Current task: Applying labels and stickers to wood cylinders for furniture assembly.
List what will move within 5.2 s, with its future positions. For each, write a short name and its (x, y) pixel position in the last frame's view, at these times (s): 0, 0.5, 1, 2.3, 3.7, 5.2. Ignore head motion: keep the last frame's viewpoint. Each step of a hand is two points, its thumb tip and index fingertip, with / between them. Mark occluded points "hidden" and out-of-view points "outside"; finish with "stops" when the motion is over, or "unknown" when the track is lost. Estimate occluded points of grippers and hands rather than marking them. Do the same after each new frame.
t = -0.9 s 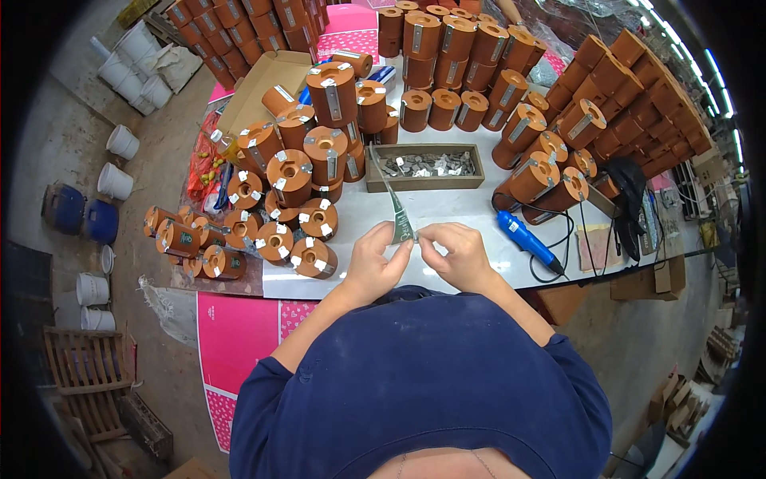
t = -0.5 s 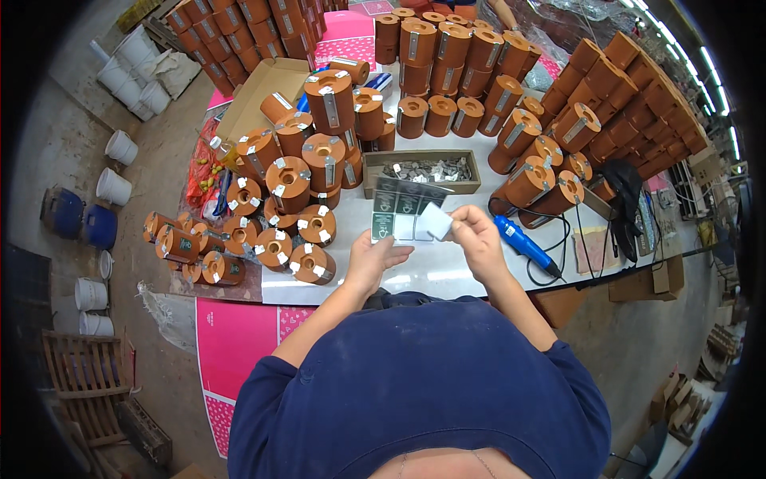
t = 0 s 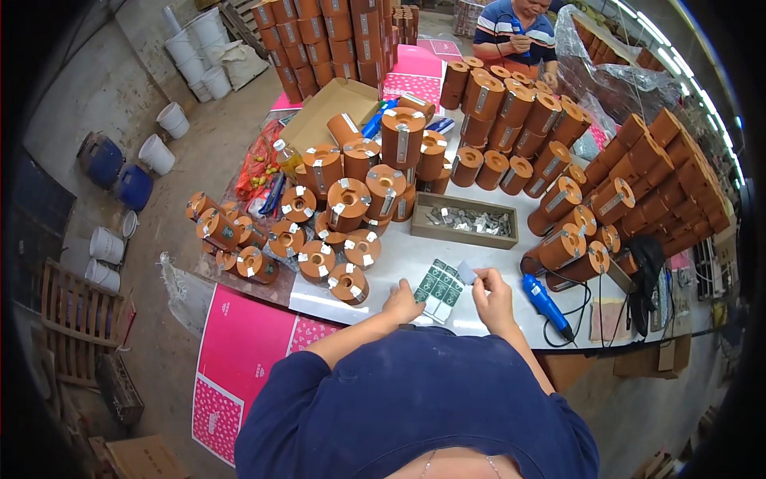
green label sheet: (438, 291) (371, 271) stops
green sticker: (467, 273) (444, 268) (485, 257) (445, 263) (437, 288) hidden
brown wood cylinder: (402, 135) (402, 135) (402, 135) (432, 262) (424, 280) (195, 327)
left hand: (419, 299)/(404, 293) (445, 276)/(448, 277) (436, 198)/(415, 158) (434, 260)/(414, 219) (428, 268)/(412, 229) (209, 326)/(181, 330)
right hand: (475, 280)/(476, 274) (450, 285)/(455, 276) (493, 259)/(494, 260) (454, 256)/(456, 261) (438, 256)/(438, 230) (214, 221)/(199, 201)

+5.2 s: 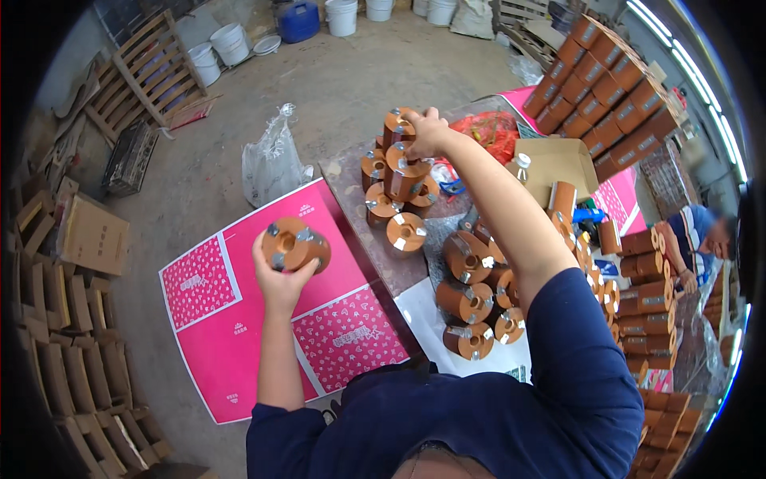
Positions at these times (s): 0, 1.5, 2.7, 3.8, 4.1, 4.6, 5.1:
brown wood cylinder: (294, 245) (381, 158) (390, 165) (645, 382) (626, 435) (590, 475) outside
bunch of brown wood cylinders: (405, 168) (420, 188) (420, 193) (602, 424) (577, 469) outside outside
bunch of brown wood cylinders: hidden hidden hidden (390, 141) (395, 146) (339, 122) (286, 298)
left hand: (311, 259)/(271, 230) (390, 182)/(371, 141) (360, 150)/(346, 124) (412, 159)/(387, 136) (413, 159)/(387, 137) (338, 113)/(323, 99) (278, 289)/(275, 270)
right hand: (410, 158)/(407, 119) (430, 176)/(388, 154) (430, 184)/(399, 155) (613, 430)/(658, 399) (585, 478)/(633, 461) outside outside

